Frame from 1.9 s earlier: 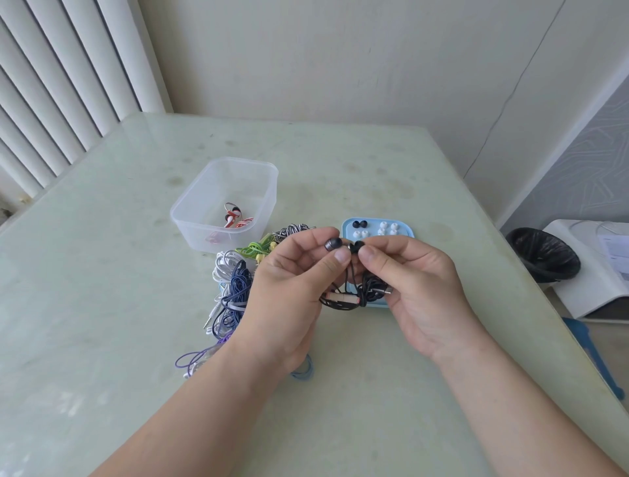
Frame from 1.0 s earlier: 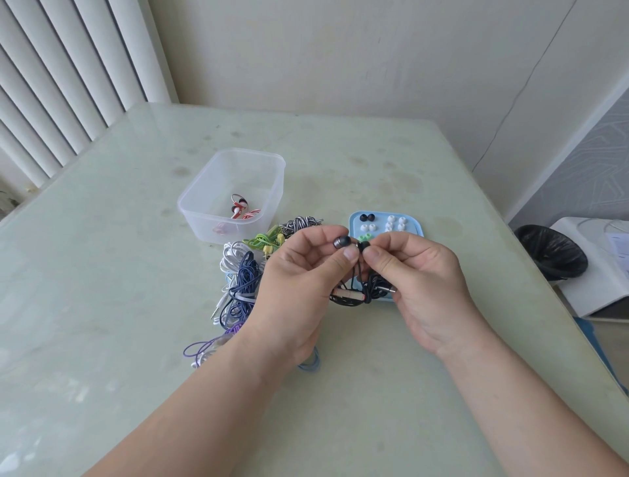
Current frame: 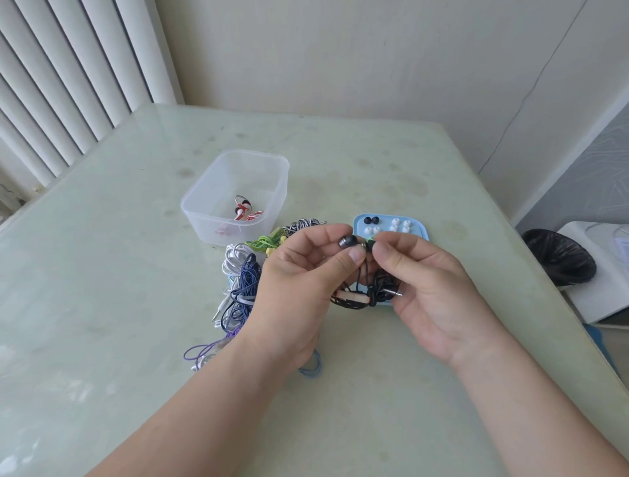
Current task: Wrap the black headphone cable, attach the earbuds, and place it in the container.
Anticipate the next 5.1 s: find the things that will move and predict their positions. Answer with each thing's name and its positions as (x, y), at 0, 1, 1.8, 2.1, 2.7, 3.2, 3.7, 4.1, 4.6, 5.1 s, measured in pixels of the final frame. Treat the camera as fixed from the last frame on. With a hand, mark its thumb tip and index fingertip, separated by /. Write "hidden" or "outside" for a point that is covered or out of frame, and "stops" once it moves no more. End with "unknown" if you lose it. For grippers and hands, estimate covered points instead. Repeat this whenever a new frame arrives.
black ear tip: (371, 245) (374, 249) (374, 251) (373, 247) (367, 249) (367, 244) (363, 243) (367, 247) (368, 249) (376, 258)
left hand: (358, 255)/(350, 235) (359, 262)/(358, 239) (360, 260)/(354, 237) (359, 256)/(355, 236) (358, 258)/(354, 232) (360, 256)/(356, 229) (351, 253)/(348, 229) (361, 260)/(354, 236) (356, 257)/(350, 235) (362, 263)/(365, 244)
right hand: (379, 252)/(370, 246) (381, 251)/(366, 248) (382, 259)/(372, 244) (379, 260)/(373, 249) (369, 254)/(365, 255) (375, 254)/(369, 249) (377, 250)/(364, 246) (375, 249)/(367, 247) (375, 255)/(369, 244) (382, 267)/(377, 250)

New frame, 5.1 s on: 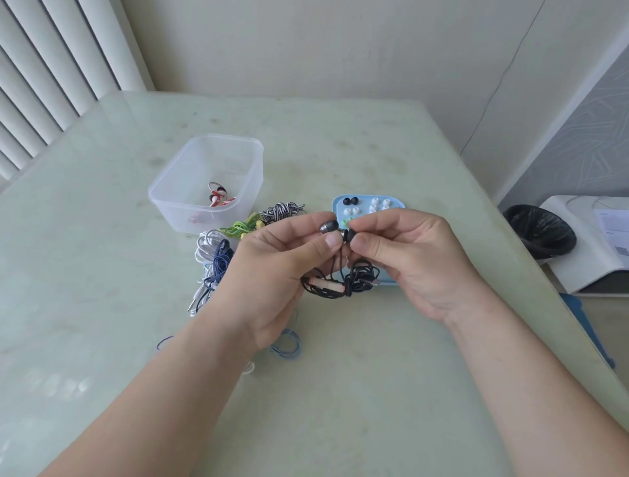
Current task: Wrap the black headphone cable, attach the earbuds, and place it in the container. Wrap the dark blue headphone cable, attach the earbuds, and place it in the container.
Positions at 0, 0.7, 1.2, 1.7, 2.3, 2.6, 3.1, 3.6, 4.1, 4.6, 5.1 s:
black earphones: (340, 275) (339, 277) (340, 278) (338, 274) (305, 231) (198, 142) (220, 193) (208, 190) stops
black ear tip: (350, 236) (349, 236) (345, 234) (347, 233) (309, 185) (202, 99) hidden hidden hidden hidden hidden
dark blue earphones: (216, 269) (216, 269) (216, 269) (216, 269) (216, 269) (216, 269) (216, 269) (216, 269) (214, 279) (200, 198) (331, 270)
left hand: (336, 242)/(339, 223) (337, 242)/(334, 220) (337, 241)/(343, 227) (336, 244)/(341, 225) (295, 195)/(292, 175) (199, 108)/(193, 94) (230, 168)/(227, 165) (239, 262)/(203, 259) (215, 257)/(211, 259) (236, 172)/(219, 144) (351, 234)/(352, 219)
right hand: (356, 246)/(351, 228) (357, 244)/(349, 240) (352, 241)/(353, 232) (359, 234)/(356, 220) (338, 198)/(332, 190) (285, 159)/(279, 144) (288, 184)/(282, 174) (266, 251)/(272, 260) (260, 284)/(258, 280) (247, 247)/(263, 186) (373, 246)/(353, 241)

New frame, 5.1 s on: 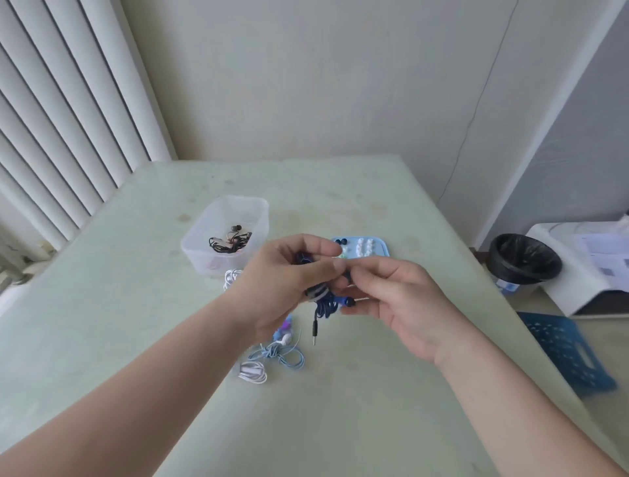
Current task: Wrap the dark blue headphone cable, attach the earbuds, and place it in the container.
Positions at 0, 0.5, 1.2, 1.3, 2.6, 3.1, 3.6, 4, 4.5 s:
dark blue earphones: (322, 293) (321, 312) (338, 307) (337, 306) (332, 310) (330, 311) stops
black ear tip: (344, 241) (344, 241) (344, 241) (344, 241) (345, 242) (342, 253) (338, 267) stops
left hand: (336, 268)/(337, 257) (332, 280)/(329, 278) (330, 281)/(327, 272) (327, 279)/(325, 270) (322, 275)/(324, 269) (321, 273)/(321, 268) (327, 275)/(329, 268) (331, 278)/(333, 271) (330, 280)/(335, 274)
right hand: (353, 276)/(339, 273) (360, 241)/(358, 258) (353, 276)/(354, 282) (353, 270)/(352, 274) (347, 237)/(344, 242) (353, 226)/(348, 229) (339, 273)/(340, 263) (340, 276)/(339, 265) (342, 273)/(339, 271)

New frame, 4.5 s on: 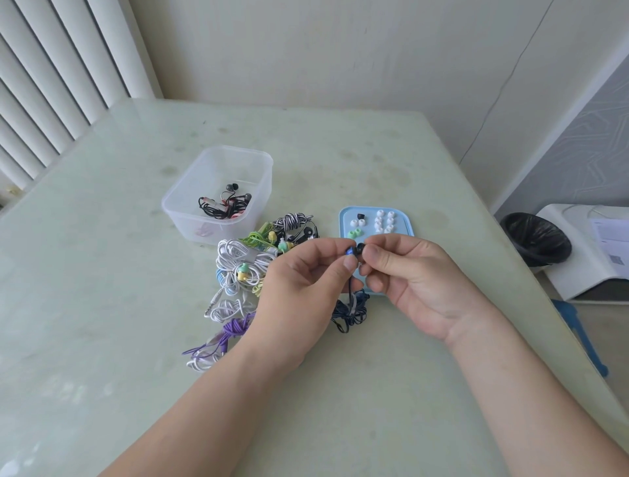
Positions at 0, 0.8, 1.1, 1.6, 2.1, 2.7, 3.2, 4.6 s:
black ear tip: (361, 249) (351, 248) (351, 249) (349, 246) (356, 253) (336, 244) (337, 248) (334, 263)
left hand: (348, 262)/(355, 255) (343, 260)/(343, 257) (344, 262)/(343, 257) (344, 258)/(345, 255) (353, 267)/(358, 236) (335, 257)/(340, 236) (339, 262)/(342, 247) (352, 268)/(353, 248)
right hand: (365, 256)/(361, 252) (357, 255)/(358, 253) (358, 252)/(357, 253) (361, 253)/(354, 254) (361, 251)/(358, 256) (363, 297)/(346, 288) (366, 297)/(359, 292) (357, 257)/(354, 258)

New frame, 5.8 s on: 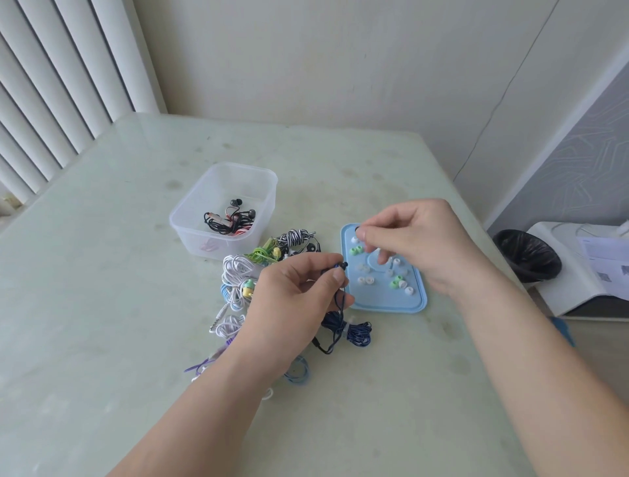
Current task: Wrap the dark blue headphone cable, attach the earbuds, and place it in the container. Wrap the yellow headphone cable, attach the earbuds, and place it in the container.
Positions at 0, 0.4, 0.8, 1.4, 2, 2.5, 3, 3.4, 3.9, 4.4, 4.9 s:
dark blue earphones: (343, 328) (342, 329) (343, 330) (344, 333) (346, 330) (347, 326) (347, 300) (313, 225) (237, 183) (246, 204) (236, 205)
black ear tip: (358, 231) (360, 266) (355, 269) (349, 271) (348, 266) (343, 265) (325, 235) (280, 199) hidden hidden hidden
left hand: (337, 273)/(346, 264) (340, 274)/(347, 268) (343, 278)/(347, 274) (343, 278)/(342, 278) (348, 277)/(344, 276) (343, 276)/(348, 245) (331, 249)/(328, 230) (285, 211)/(285, 193) (234, 183)/(227, 175) (242, 184)/(229, 172) (253, 305)/(268, 284)
right hand: (361, 235)/(364, 236) (363, 280)/(363, 268) (359, 281)/(360, 275) (354, 280)/(355, 276) (362, 273)/(355, 269) (361, 281)/(345, 262) (331, 329)/(330, 274) (292, 237)/(302, 250) (252, 193)/(263, 182) (285, 204)/(283, 207) (287, 279)/(288, 291)

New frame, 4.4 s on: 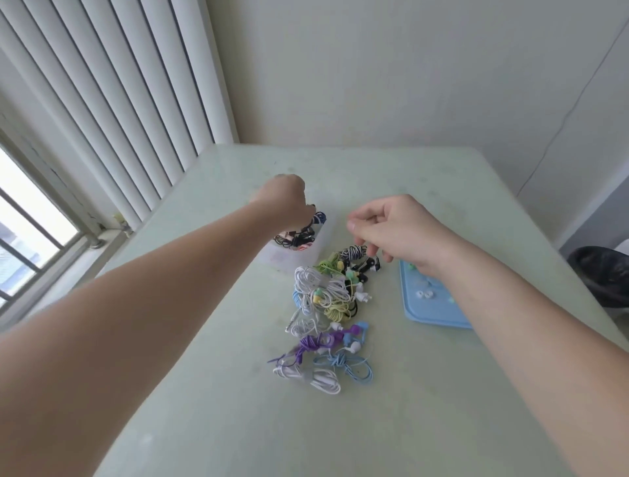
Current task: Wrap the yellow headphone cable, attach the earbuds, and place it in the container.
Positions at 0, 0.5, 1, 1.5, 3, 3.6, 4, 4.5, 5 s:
yellow earphones: (339, 309) (340, 307) (353, 289) (401, 229) (414, 355) (413, 358) (406, 346) (405, 347) (402, 350)
light green ear tip: hidden (460, 301) (460, 301) (460, 301) (460, 301) (437, 297) (422, 294) stops
left hand: (310, 206)/(298, 195) (323, 312)/(334, 294) (340, 282)/(338, 286) (382, 261)/(388, 289) (420, 301)/(433, 294) (443, 323)/(426, 306) (415, 302)/(415, 297) (421, 303)/(423, 300) (421, 306)/(424, 299)
right hand: (351, 224)/(349, 226) (353, 290)/(354, 301) (341, 306)/(352, 286) (416, 226)/(406, 238) (473, 294)/(465, 300) (444, 284)/(447, 268) (426, 296)/(421, 283) (426, 296)/(422, 288) (425, 300)/(419, 287)

